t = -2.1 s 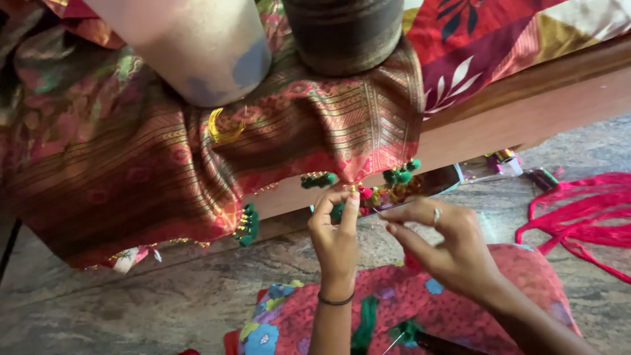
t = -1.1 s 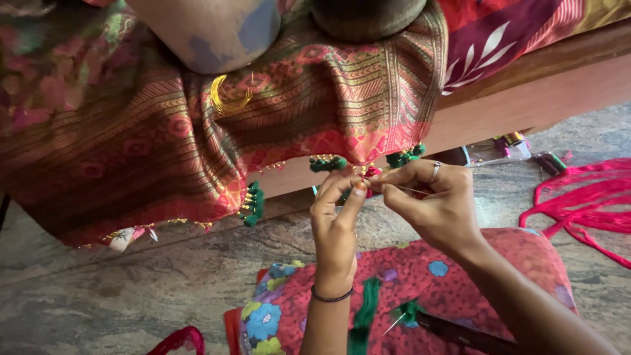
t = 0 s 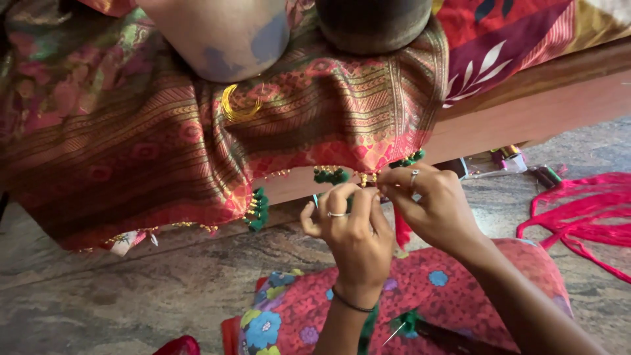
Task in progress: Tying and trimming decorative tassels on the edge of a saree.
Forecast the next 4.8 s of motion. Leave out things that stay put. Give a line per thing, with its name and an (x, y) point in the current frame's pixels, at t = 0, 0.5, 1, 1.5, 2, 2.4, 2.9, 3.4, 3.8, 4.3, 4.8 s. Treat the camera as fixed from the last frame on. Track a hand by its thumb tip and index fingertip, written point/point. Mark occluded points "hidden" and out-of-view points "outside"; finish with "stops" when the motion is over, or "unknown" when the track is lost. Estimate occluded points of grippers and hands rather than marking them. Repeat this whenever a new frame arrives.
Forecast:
red thread tassel bundle: (401, 227) (379, 219) (418, 234) (403, 261) (394, 262) (396, 250) (400, 232) (405, 248) (387, 242) (390, 152) (395, 142)
thin metal needle: hidden hidden hidden hidden hidden hidden hidden (392, 121) (399, 127) (386, 93) (393, 61)
left hand: (375, 192)/(376, 192) (391, 199)/(380, 192) (412, 207)/(417, 186) (387, 185)/(399, 189) (390, 184)/(409, 175) (392, 184)/(406, 178) (388, 175)/(398, 174) (386, 165)/(396, 167) (381, 171)/(395, 153) (374, 156)/(388, 169) (374, 153)/(389, 169)
right hand: (386, 187)/(383, 176) (399, 195)/(391, 183) (420, 204)/(417, 195) (399, 189)/(392, 182) (409, 151)/(402, 141) (401, 170)/(380, 173) (393, 171)/(383, 178) (392, 144)/(382, 148) (392, 146)/(380, 149) (379, 109)/(369, 113) (384, 89)/(371, 87)

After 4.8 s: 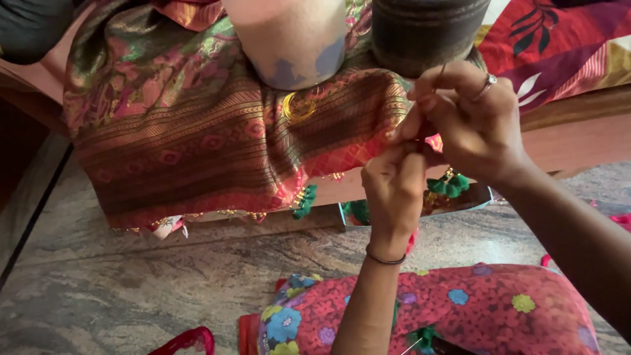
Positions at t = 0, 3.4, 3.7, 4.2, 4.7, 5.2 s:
red thread tassel bundle: (434, 145) (454, 282) (436, 272) (418, 211) (435, 224) (449, 225)
left hand: (412, 154)/(424, 169) (437, 194)/(422, 207) (427, 199)/(415, 211) (413, 205)/(405, 216) (411, 187)/(427, 190) (418, 190)/(434, 194)

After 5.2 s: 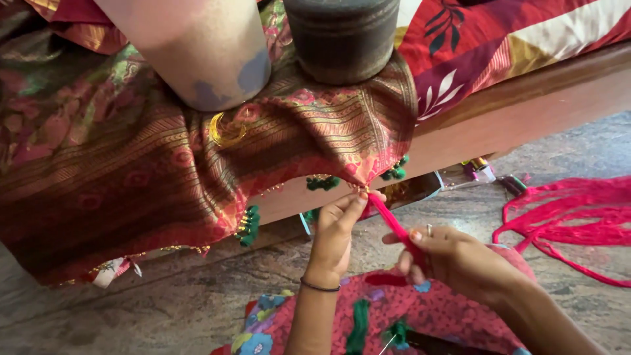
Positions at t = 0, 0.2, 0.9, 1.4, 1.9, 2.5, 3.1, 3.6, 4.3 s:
red thread tassel bundle: (396, 227) (400, 224) (376, 225) (380, 229) (387, 243) (364, 227) (373, 236) (363, 228) (369, 237)
dark comb: (449, 345) (449, 345) (449, 345) (449, 345) (449, 345) (459, 239) (395, 228) (446, 228) (390, 233)
left hand: (362, 197)/(379, 198) (368, 196)/(381, 195) (365, 204)/(377, 200) (368, 214)/(375, 210) (369, 195)/(378, 189) (352, 200)/(369, 201) (352, 198)/(366, 202) (349, 194)/(364, 194) (353, 199)/(368, 202)
right hand: (414, 231)/(395, 246) (416, 239)/(393, 251) (392, 252)/(385, 261) (373, 204)/(365, 213) (378, 209)/(363, 206) (461, 253)/(446, 235) (430, 217)/(400, 212) (463, 228)/(438, 220) (415, 220)/(384, 212)

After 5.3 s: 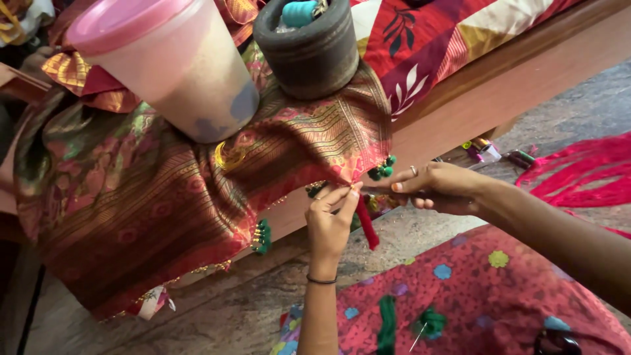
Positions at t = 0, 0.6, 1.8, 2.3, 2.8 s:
red thread tassel bundle: (366, 219) (373, 223) (380, 230) (359, 210) (375, 223)
dark comb: (409, 192) (426, 202) (424, 210) (444, 287) (444, 287)
left hand: (354, 189)/(357, 184) (351, 193)/(361, 190) (354, 195)/(365, 192) (359, 208)/(364, 208) (350, 200)/(350, 196)
right hand: (396, 188)/(383, 191) (421, 185)/(410, 195) (405, 208)/(386, 207) (393, 218)/(388, 211) (364, 204)/(354, 210)

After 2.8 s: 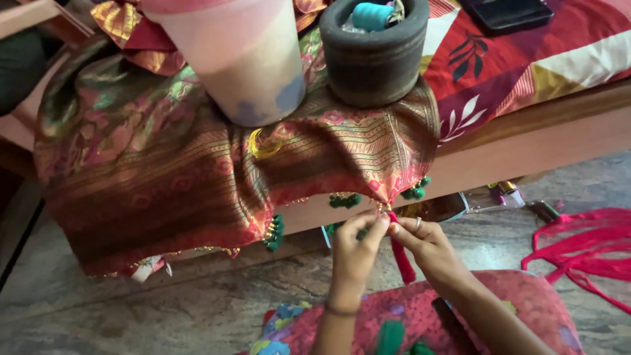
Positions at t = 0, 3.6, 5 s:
red thread tassel bundle: (399, 251) (375, 240) (356, 206)
left hand: (380, 221)/(379, 217) (371, 205)/(378, 205) (359, 210)/(364, 207)
right hand: (392, 229)/(379, 231) (582, 345)/(563, 330) (372, 210)/(362, 197)

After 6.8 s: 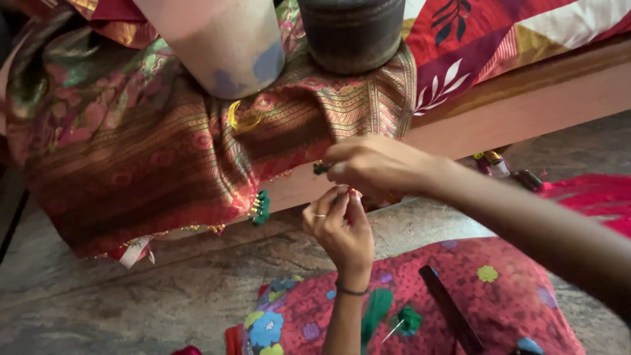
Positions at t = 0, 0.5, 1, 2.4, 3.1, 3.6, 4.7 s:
red thread tassel bundle: (354, 197) (377, 221) (364, 204) (375, 224) (374, 219) (375, 215) (377, 214)
fine gold thread: (349, 185) (367, 180) (364, 185) (370, 179) (371, 186) stops
left hand: (354, 196)/(354, 192) (364, 188)/(362, 184) (360, 188)/(364, 193) (368, 196)/(366, 180) (369, 190)/(364, 186) (364, 192)/(365, 192) (359, 188)/(356, 185)
right hand: (344, 184)/(339, 177) (389, 192)/(375, 184) (375, 193)/(373, 187) (376, 181)/(370, 181) (379, 192)/(378, 185) (376, 198)/(377, 190) (378, 186)/(381, 174)

